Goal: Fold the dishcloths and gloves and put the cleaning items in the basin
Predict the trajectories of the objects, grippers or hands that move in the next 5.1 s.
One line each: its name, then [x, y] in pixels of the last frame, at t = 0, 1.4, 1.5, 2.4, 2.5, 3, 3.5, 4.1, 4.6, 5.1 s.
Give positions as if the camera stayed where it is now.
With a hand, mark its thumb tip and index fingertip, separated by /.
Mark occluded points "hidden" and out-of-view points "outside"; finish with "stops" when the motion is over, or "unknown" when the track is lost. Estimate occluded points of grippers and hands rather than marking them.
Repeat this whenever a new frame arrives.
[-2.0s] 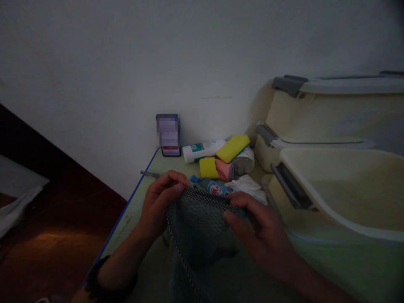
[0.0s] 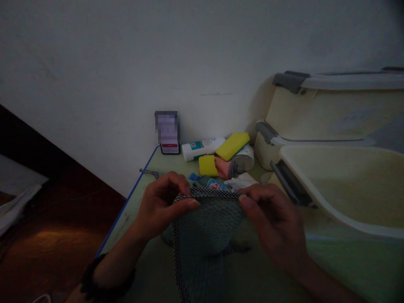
green knitted dishcloth: [203, 240] [207, 253] [207, 248] [208, 239] [209, 237] [189, 211] [179, 209] [184, 218] [200, 224] [190, 205]
left hand: [198, 204]/[184, 199] [211, 220]/[209, 216] [207, 211]/[203, 207] [184, 188]/[182, 184] [174, 180]/[171, 177] [150, 153]/[145, 156] [144, 151]/[142, 155] [153, 162]/[155, 169] [160, 162]/[156, 159] unknown
right hand: [243, 200]/[248, 207] [223, 222]/[229, 201] [222, 220]/[223, 199] [216, 228]/[219, 222] [217, 228]/[218, 217] [224, 222]/[224, 218] [217, 240]/[213, 245] [198, 247]/[192, 232] [183, 277]/[181, 240] [238, 204]/[226, 192]

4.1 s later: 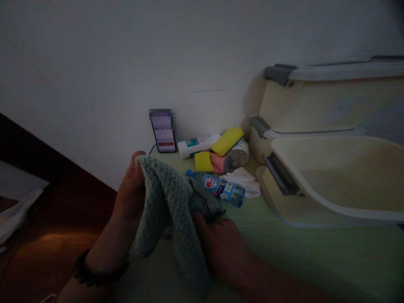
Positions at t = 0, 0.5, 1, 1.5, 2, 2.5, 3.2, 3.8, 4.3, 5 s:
green knitted dishcloth: [177, 210] [193, 217] [185, 199] [191, 184] [184, 192] [191, 197] [202, 203] [206, 204] [210, 205] [214, 209]
left hand: [144, 158]/[147, 165] [151, 158]/[148, 155] unknown
right hand: [195, 239]/[189, 226] [179, 267]/[178, 233] [231, 196]/[219, 186] [251, 186]/[241, 169] [232, 181]/[231, 164] [221, 194]/[222, 174] [227, 199]/[226, 194] [227, 206]/[229, 206] [236, 203]/[241, 195] [231, 193]/[234, 188]

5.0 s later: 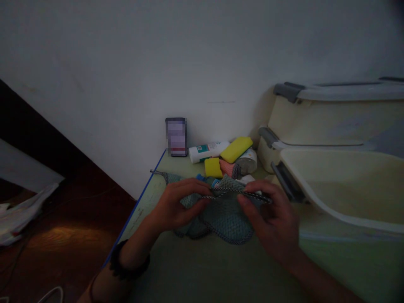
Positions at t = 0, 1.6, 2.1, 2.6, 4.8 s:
green knitted dishcloth: [226, 210] hidden [198, 152] [192, 156] [191, 161]
left hand: [208, 201]/[213, 199] [177, 129]/[168, 115] [179, 146]/[168, 132] [182, 153]/[173, 141] [176, 137]/[165, 128]

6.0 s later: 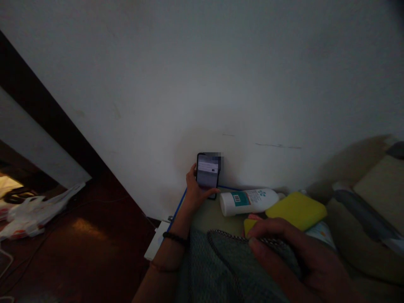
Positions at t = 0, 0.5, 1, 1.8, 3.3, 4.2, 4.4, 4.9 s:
green knitted dishcloth: [243, 269] [266, 302] hidden hidden hidden hidden hidden hidden
left hand: [218, 191]/[195, 165] [201, 166]/[194, 157] unknown
right hand: [253, 241]/[249, 243] [264, 240]/[256, 241] unknown

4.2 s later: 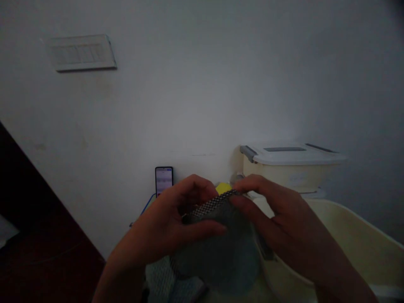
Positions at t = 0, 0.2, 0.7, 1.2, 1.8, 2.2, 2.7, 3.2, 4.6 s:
green knitted dishcloth: [221, 246] [225, 233] [218, 240] [223, 234] [218, 229] [242, 215] [228, 210] [213, 201] [226, 234]
left hand: [220, 226]/[214, 202] [203, 207]/[195, 193] [202, 210]/[197, 204] [196, 197]/[195, 188] [185, 161]/[174, 148] [215, 206]/[201, 162] [200, 190]/[199, 173] [195, 188]/[194, 179] [193, 203]/[192, 199]
right hand: [236, 199]/[232, 197] [258, 191]/[254, 178] [243, 202]/[244, 199] [248, 194]/[255, 174] [231, 222]/[219, 192] [256, 172]/[247, 178] [257, 174]/[256, 144] [236, 193]/[230, 173] [236, 210]/[247, 193]

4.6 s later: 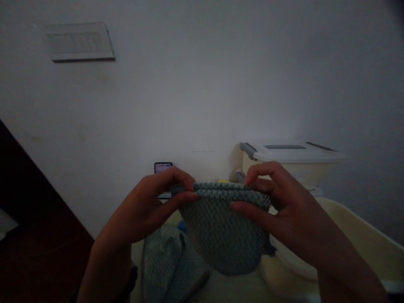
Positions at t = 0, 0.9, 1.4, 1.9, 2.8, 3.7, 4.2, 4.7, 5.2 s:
green knitted dishcloth: [224, 227] [224, 231] [221, 237] [196, 230] [208, 247] [218, 234] [214, 225] [236, 209] [228, 212]
left hand: [191, 197]/[191, 193] [187, 195]/[187, 200] [183, 192]/[186, 182] [204, 204]/[206, 184] [220, 205]/[225, 201] [226, 207]/[225, 194] [219, 207]/[229, 202] [206, 209]/[208, 203] [206, 201]/[208, 208]
right hand: [235, 204]/[246, 188] [244, 206]/[255, 206] [240, 194]/[243, 175] [227, 213]/[226, 193] [227, 208]/[225, 195] [227, 214]/[222, 207] [233, 212]/[230, 208] [265, 189]/[267, 173] [255, 209]/[241, 199]

